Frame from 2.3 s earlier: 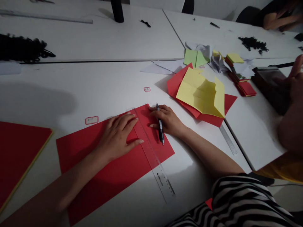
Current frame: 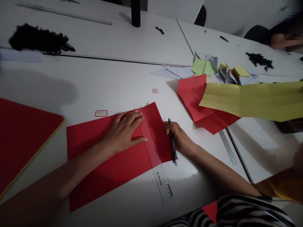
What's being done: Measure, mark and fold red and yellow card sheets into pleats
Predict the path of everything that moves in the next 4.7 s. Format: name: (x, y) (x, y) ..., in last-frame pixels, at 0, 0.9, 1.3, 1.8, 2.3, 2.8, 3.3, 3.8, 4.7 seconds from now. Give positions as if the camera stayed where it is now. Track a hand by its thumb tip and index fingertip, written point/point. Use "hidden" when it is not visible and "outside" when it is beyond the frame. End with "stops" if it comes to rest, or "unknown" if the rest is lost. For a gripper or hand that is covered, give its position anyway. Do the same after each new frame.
red card sheet: (118, 153) (111, 157) (111, 157) (110, 157) (109, 157) (110, 157) (110, 158) stops
clear plastic ruler: (154, 154) (153, 156) (152, 157) (153, 158) (153, 160) (153, 161) (153, 157) stops
black pen: (173, 143) (171, 148) (165, 149) (162, 150) (168, 168) (178, 192) (166, 151) (159, 133) (147, 113)
left hand: (147, 138)/(145, 118) (147, 140)/(143, 120) (147, 140)/(143, 120) (141, 139)/(142, 119) (139, 138)/(143, 121) (141, 138)/(140, 123) (144, 139)/(142, 120) stops
right hand: (167, 137)/(168, 136) (160, 143)/(165, 138) (161, 142)/(159, 140) (160, 144)/(155, 145) (169, 157)/(161, 161) (177, 180)/(170, 185) (159, 142)/(159, 143) (152, 124)/(152, 126) (144, 107)/(145, 106)

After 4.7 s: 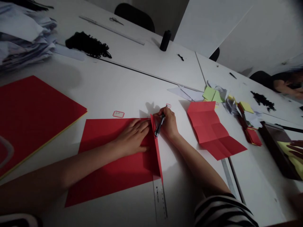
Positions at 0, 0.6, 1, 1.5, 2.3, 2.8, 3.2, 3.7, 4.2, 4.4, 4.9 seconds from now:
black pen: (160, 123) (162, 144) (159, 134) (160, 137) (157, 130) (161, 151) (162, 161) (164, 173) (166, 189) (168, 196) (170, 212)
right hand: (159, 117)/(161, 117) (161, 138)/(156, 132) (160, 129)/(156, 129) (160, 130)/(156, 126) (158, 125)/(154, 124) (162, 142)/(155, 135) (163, 151)/(156, 149) (166, 161)/(160, 162) (169, 175)/(161, 174) (170, 181)/(161, 180) (173, 196)/(163, 191)

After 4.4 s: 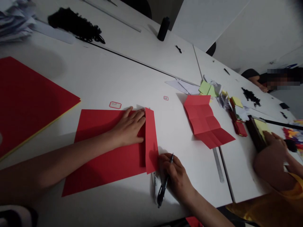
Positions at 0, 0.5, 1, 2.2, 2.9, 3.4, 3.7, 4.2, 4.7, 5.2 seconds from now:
red card sheet: (114, 148) (113, 147) (114, 147) (119, 148) (134, 142) (135, 142) (138, 140) stops
clear plastic ruler: (153, 158) (153, 158) (152, 158) (150, 156) (143, 155) (141, 156) (142, 154) stops
black pen: (165, 181) (167, 195) (166, 186) (172, 131) (177, 128) (178, 128) stops
left hand: (145, 137)/(149, 117) (144, 136)/(150, 118) (144, 137)/(150, 119) (147, 137)/(156, 132) (140, 135)/(147, 124) (137, 136)/(142, 125) (139, 135)/(143, 125) stops
right hand: (167, 168)/(159, 167) (169, 181)/(161, 177) (168, 174)/(161, 174) (164, 124)/(170, 124) (171, 122)/(176, 121) (171, 122)/(176, 121) stops

